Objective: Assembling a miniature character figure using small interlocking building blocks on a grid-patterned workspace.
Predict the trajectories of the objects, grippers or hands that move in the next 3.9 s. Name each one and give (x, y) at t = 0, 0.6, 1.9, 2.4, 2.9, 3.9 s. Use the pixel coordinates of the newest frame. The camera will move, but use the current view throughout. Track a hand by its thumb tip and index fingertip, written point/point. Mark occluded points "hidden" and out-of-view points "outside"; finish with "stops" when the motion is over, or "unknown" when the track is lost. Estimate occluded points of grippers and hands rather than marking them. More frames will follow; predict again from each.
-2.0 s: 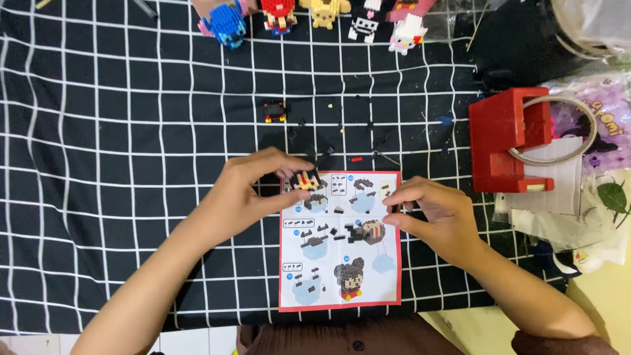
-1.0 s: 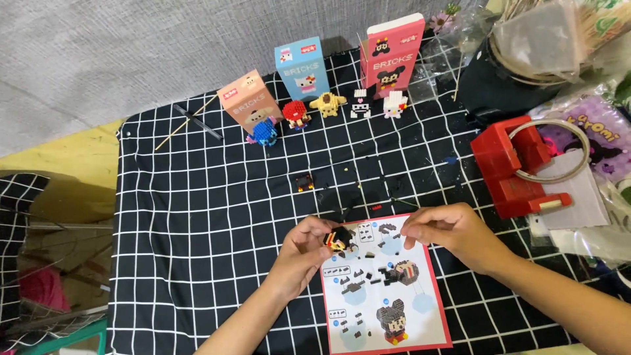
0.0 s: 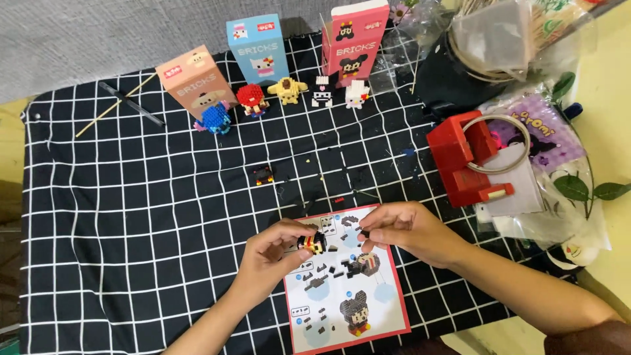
partly built black brick figure head: (312, 243) (317, 245) (303, 235) (317, 243) (328, 257) (322, 252)
tiny black brick: (364, 234) (366, 237) (382, 216) (357, 243) (347, 253) (349, 251)
left hand: (310, 254)/(313, 232) (318, 257)/(321, 230) (311, 249)/(304, 224) (319, 256)/(321, 237) (326, 263)/(333, 251) (326, 264)/(323, 248)
right hand: (371, 237)/(360, 229) (370, 241)/(367, 238) (388, 222)/(379, 211) (366, 249)/(358, 239) (356, 253)/(348, 249) (358, 253)/(350, 248)

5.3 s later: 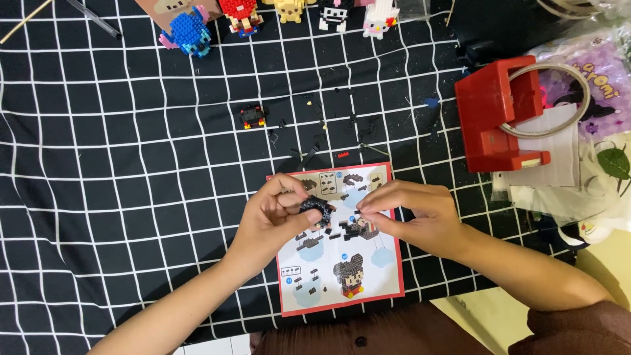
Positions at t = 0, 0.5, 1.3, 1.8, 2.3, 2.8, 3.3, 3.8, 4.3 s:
partly built black brick figure head: (315, 210) (317, 216) (306, 211) (307, 211) (305, 210) (304, 209) (303, 206) stops
tiny black brick: (359, 210) (367, 203) (377, 190) (381, 190) (383, 188) (382, 189) (381, 190) stops
left hand: (313, 215)/(306, 201) (319, 220)/(307, 210) (311, 216)/(312, 195) (312, 215)/(313, 195) (308, 213)/(311, 194) (307, 213)/(309, 195) (308, 208)/(311, 189) stops
right hand: (369, 217)/(362, 212) (376, 211)/(374, 207) (386, 194)/(383, 190) (390, 194)/(387, 188) (391, 192)/(389, 187) (391, 193)/(388, 187) (390, 195)/(387, 189) (389, 197)/(385, 191) (387, 198)/(383, 192)

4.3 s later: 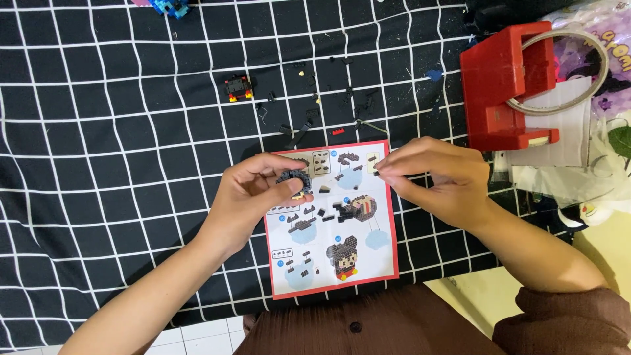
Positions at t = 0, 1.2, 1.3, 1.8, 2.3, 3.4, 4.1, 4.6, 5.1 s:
tiny black brick: (377, 174) (372, 175) (371, 175) (371, 177) (371, 177) (371, 177) (370, 177) (365, 182) (353, 192)
left hand: (300, 184)/(304, 166) (311, 196)/(312, 158) (312, 197)/(311, 159) (312, 198)/(311, 159) (312, 197)/(311, 161) (313, 198)/(312, 161) (310, 201)/(309, 164) (312, 201)/(309, 166) (312, 206)/(313, 172)
right hand: (386, 178)/(381, 172) (382, 181)/(375, 175) (381, 179)/(377, 175) (380, 180)/(375, 176) (382, 181)/(377, 176) (379, 181)/(375, 175) (381, 181)/(374, 175) (374, 185)/(369, 181) (364, 197)/(352, 191)

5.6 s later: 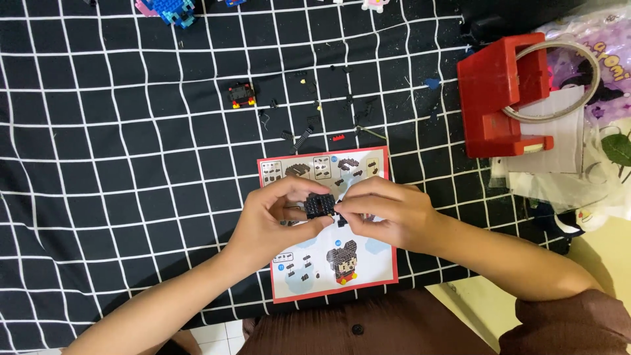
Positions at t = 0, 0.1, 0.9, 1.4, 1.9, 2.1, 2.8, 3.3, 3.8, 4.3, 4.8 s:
partly built black brick figure head: (319, 205) (321, 206) (318, 205) (313, 201) (263, 154) (246, 142) (239, 125) (240, 128) (245, 130) (248, 136) (250, 137)
tiny black brick: (337, 208) (337, 209) (336, 210) (335, 208) hidden hidden hidden hidden (350, 189) stops
left hand: (330, 222)/(329, 187) (330, 221)/(330, 188) (331, 219)/(329, 190) (327, 215)/(326, 191) (269, 165)/(266, 139) (256, 145)/(251, 122) (246, 137)/(228, 108) (253, 138)/(234, 108) (255, 142)/(240, 116) (260, 146)/(243, 123) (262, 146)/(246, 125)
right hand: (346, 209)/(340, 213) (344, 210)/(340, 213) (343, 213)/(340, 213) (342, 216)/(338, 203) (352, 196)/(346, 198) (354, 199)/(345, 197) (349, 87)/(343, 90) (366, 95)/(363, 101) (367, 94)/(358, 93) stops

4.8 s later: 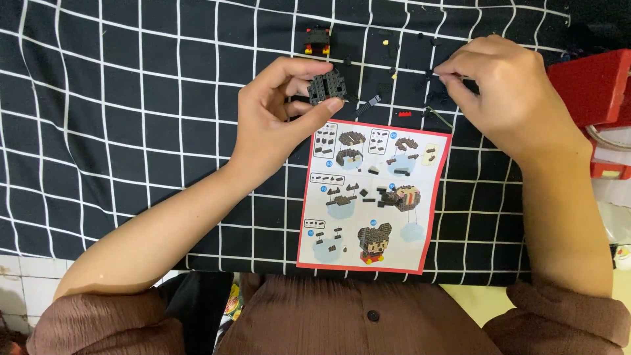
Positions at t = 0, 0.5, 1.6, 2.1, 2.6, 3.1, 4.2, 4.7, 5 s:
partly built black brick figure head: (326, 88) (337, 97) (348, 116) (358, 142) (358, 143) (358, 142) stops
left hand: (336, 102)/(327, 73) (342, 114)/(335, 73) (352, 138)/(353, 95) (362, 164)/(367, 131) (360, 159)/(370, 132) (360, 157)/(370, 130) (359, 159)/(368, 128) (358, 161)/(370, 125) (357, 164)/(366, 130)
right hand: (445, 76)/(439, 72) (446, 77)/(438, 73) (470, 68)/(460, 66) (451, 86)/(432, 85) (452, 88)/(443, 91) (458, 63)/(441, 53) (455, 77)/(449, 79) (440, 102)/(427, 99) (421, 123)/(418, 121)

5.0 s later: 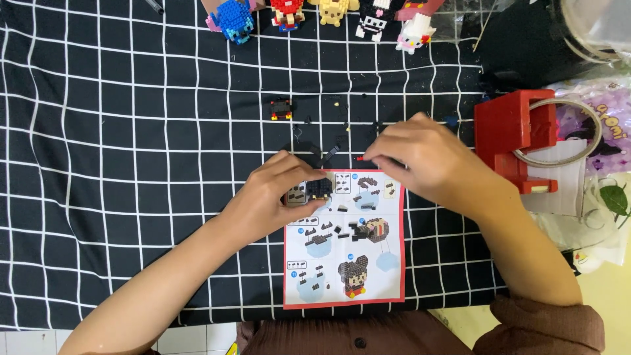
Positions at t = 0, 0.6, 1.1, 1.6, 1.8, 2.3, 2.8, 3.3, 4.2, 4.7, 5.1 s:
partly built black brick figure head: (318, 187) (320, 190) (320, 189) (320, 191) (321, 192) (320, 192) (319, 191) (317, 187) (323, 199) (324, 202) (306, 167)
left hand: (324, 206)/(327, 177) (324, 204)/(325, 178) (325, 205)/(326, 177) (325, 204)/(328, 179) (326, 205)/(330, 180) (326, 206)/(327, 180) (325, 204)/(324, 179) (322, 200)/(324, 175) (329, 214)/(328, 184) (328, 215)/(327, 189) (312, 182)/(305, 158)
right hand: (373, 166)/(371, 164) (366, 173)/(371, 183) (367, 164)/(370, 176) (368, 164)/(366, 172) (361, 166)/(360, 176) (341, 189)/(338, 195) (337, 185)/(341, 193) (352, 182)/(354, 189) (358, 198)/(366, 208) (360, 195)/(368, 203) (440, 155)/(452, 164)

